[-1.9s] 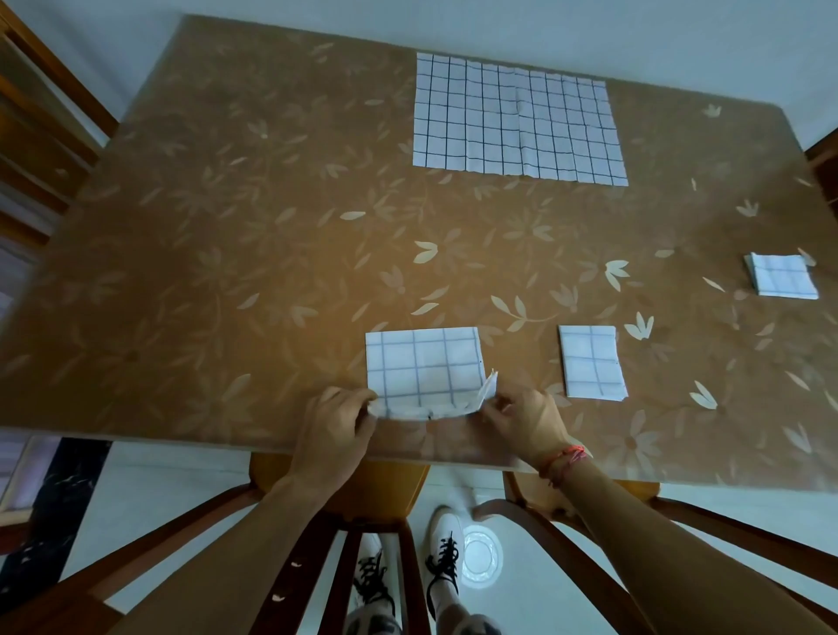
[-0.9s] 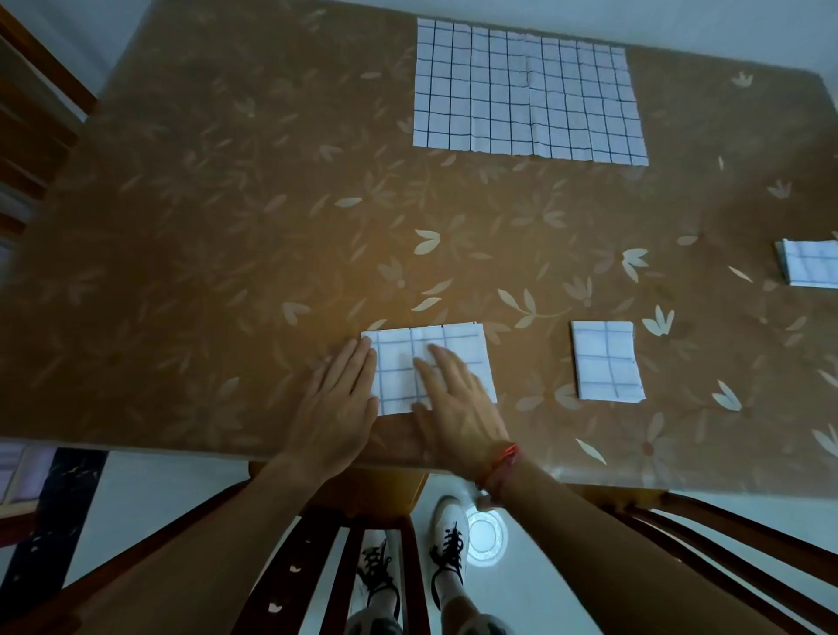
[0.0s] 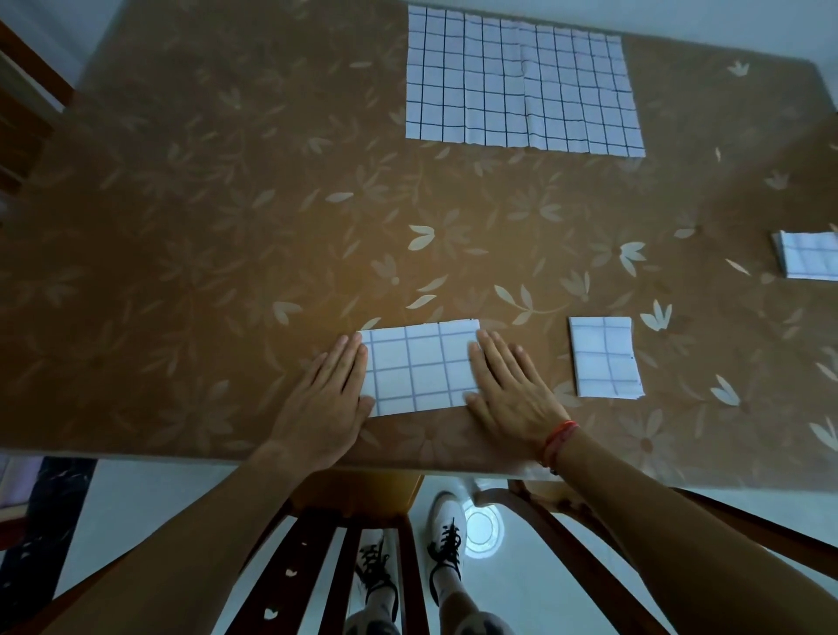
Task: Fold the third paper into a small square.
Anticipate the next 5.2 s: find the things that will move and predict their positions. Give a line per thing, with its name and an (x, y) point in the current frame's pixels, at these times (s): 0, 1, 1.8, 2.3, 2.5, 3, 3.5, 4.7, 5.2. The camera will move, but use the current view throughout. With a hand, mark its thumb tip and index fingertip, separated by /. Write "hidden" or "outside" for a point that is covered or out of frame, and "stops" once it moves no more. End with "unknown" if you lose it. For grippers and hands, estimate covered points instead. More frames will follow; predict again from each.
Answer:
white grid-patterned paper: (422, 367) (423, 367) (423, 368) (426, 375) (428, 389) (415, 402) (411, 392) (400, 386) (412, 376)
left hand: (370, 390)/(358, 347) (374, 394)/(362, 343) (369, 381)/(360, 341) (396, 436)/(392, 393) (394, 431)/(393, 411) (374, 438)/(379, 432) (368, 421)/(367, 405) (368, 405)/(366, 368) (376, 416)/(366, 369)
right hand: (469, 387)/(479, 349) (447, 355)/(433, 311) (460, 340)/(456, 343) (458, 399)/(465, 392) (452, 417)/(462, 402) (484, 441)/(457, 418) (449, 405)/(456, 405) (388, 404)/(403, 360) (376, 406)/(387, 368)

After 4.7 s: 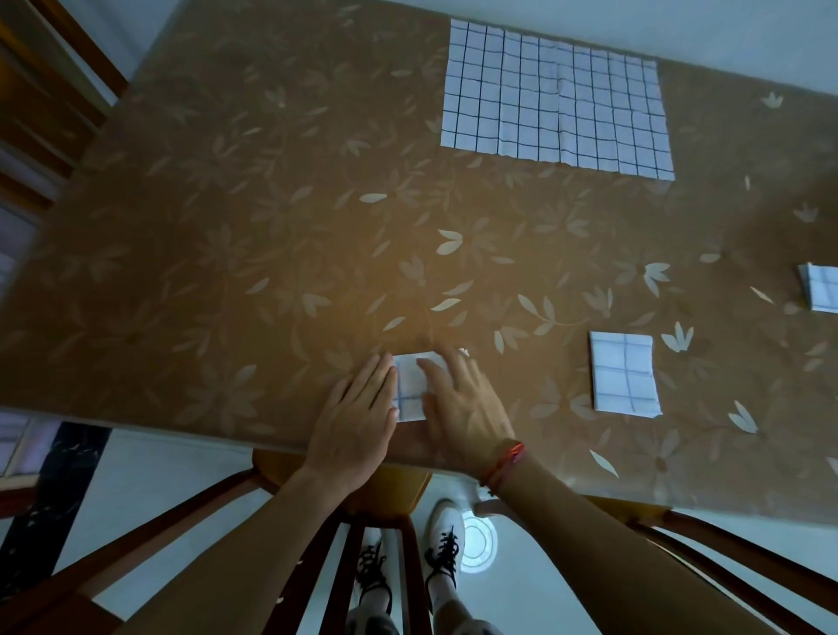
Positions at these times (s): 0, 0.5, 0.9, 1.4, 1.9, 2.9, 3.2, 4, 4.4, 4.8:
white grid-patterned paper: (422, 385) (433, 377) (429, 385) (428, 385) (430, 390) (306, 373) (237, 360) (205, 302) (206, 298) (198, 297)
left hand: (390, 400)/(389, 365) (395, 413)/(389, 366) (389, 405)/(388, 366) (392, 403)/(392, 369) (399, 378)/(408, 340) (268, 367)/(264, 357) (200, 348)/(203, 339) (181, 296)/(183, 289) (178, 287)/(185, 284) (164, 275)/(182, 267)
right hand: (411, 401)/(427, 360) (399, 402)/(409, 367) (467, 389)/(468, 360) (464, 386)/(472, 369) (460, 386)/(454, 334) (347, 368)/(351, 380) (285, 355)/(285, 369) (239, 302)/(246, 300) (241, 299)/(242, 297) (230, 276)/(237, 264)

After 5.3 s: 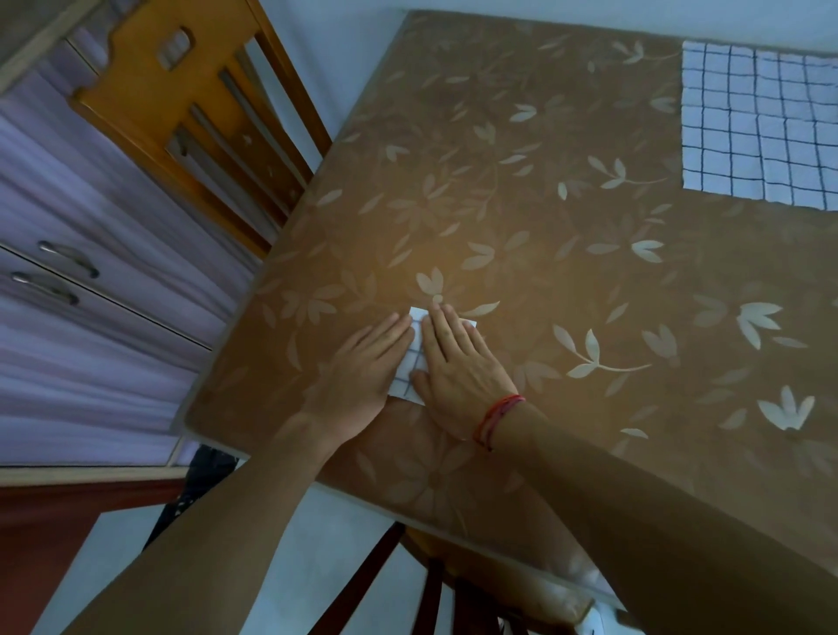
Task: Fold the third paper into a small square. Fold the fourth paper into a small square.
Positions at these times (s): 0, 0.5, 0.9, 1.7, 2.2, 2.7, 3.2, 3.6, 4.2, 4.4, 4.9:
white grid-patterned paper: (419, 356) (431, 359) (430, 361) (438, 355) stops
left hand: (398, 365)/(408, 329) (375, 395)/(397, 361) (382, 331)/(388, 321) (396, 328)/(407, 325) (392, 331)/(404, 329) (390, 334)/(403, 328) (463, 335)/(465, 320) (791, 385)/(752, 334) outside outside outside/(799, 182)
right hand: (419, 363)/(430, 314) (455, 382)/(471, 332) (490, 331)/(471, 355) (479, 329)/(456, 347) (473, 338)/(451, 348) (481, 343)/(453, 354) (602, 352)/(575, 349) outside outside outside outside

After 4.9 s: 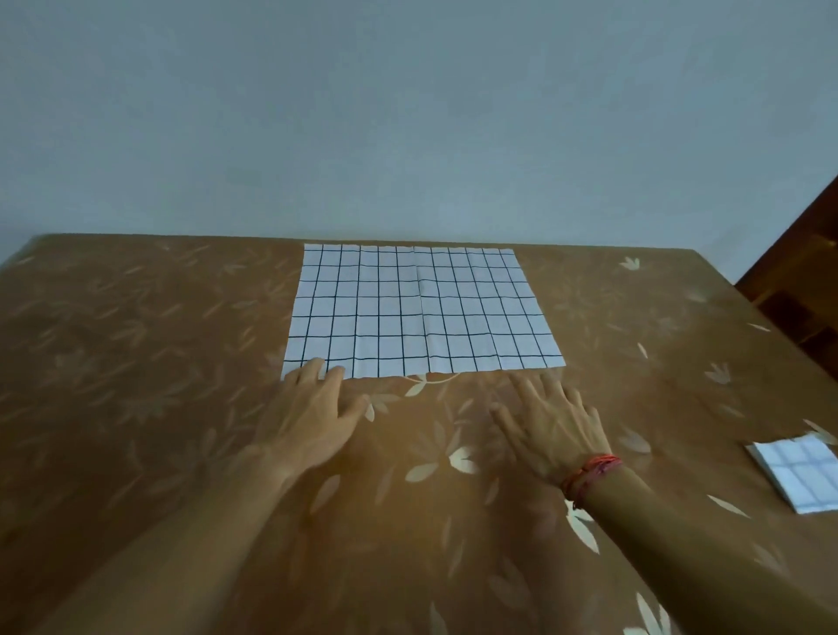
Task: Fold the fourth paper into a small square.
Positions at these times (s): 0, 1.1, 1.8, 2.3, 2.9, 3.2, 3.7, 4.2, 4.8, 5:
white grid-patterned paper: (419, 308) (416, 338) (348, 424) (277, 544) outside outside outside outside outside outside
left hand: (367, 391)/(344, 369) (315, 405)/(313, 392) (367, 598)/(368, 499) outside unknown
right hand: (496, 402)/(507, 373) (500, 398)/(514, 390) (376, 626)/(364, 540) outside outside outside outside outside outside outside

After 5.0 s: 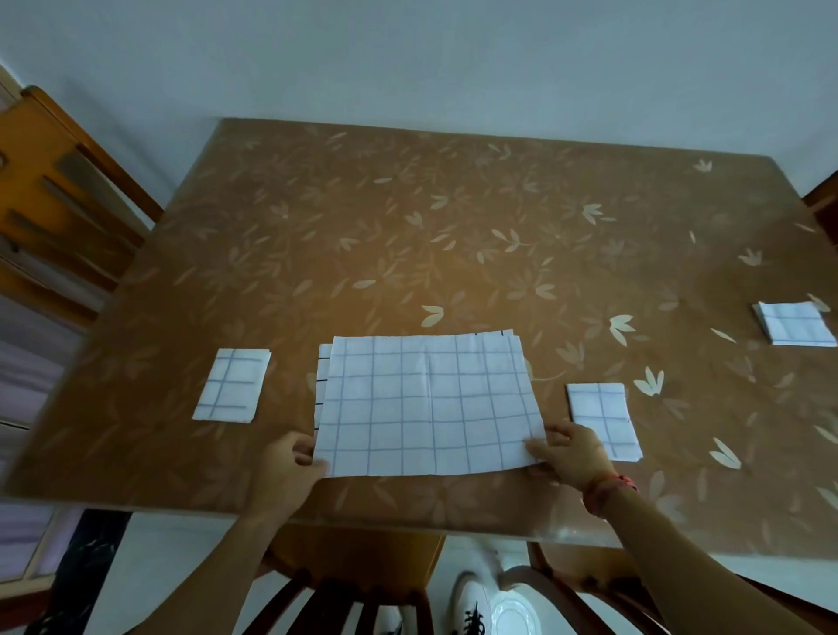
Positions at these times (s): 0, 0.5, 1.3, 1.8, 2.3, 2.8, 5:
left hand: (330, 460)/(321, 446) (333, 464)/(326, 444) (419, 529)/(407, 480) (366, 527)/(339, 484) (359, 521)/(332, 486) (406, 501)/(399, 455) unknown
right hand: (523, 445)/(532, 432) (526, 430)/(539, 419) (414, 522)/(415, 470) (447, 517)/(466, 467) (497, 502)/(521, 466) (520, 436)/(531, 445) unknown

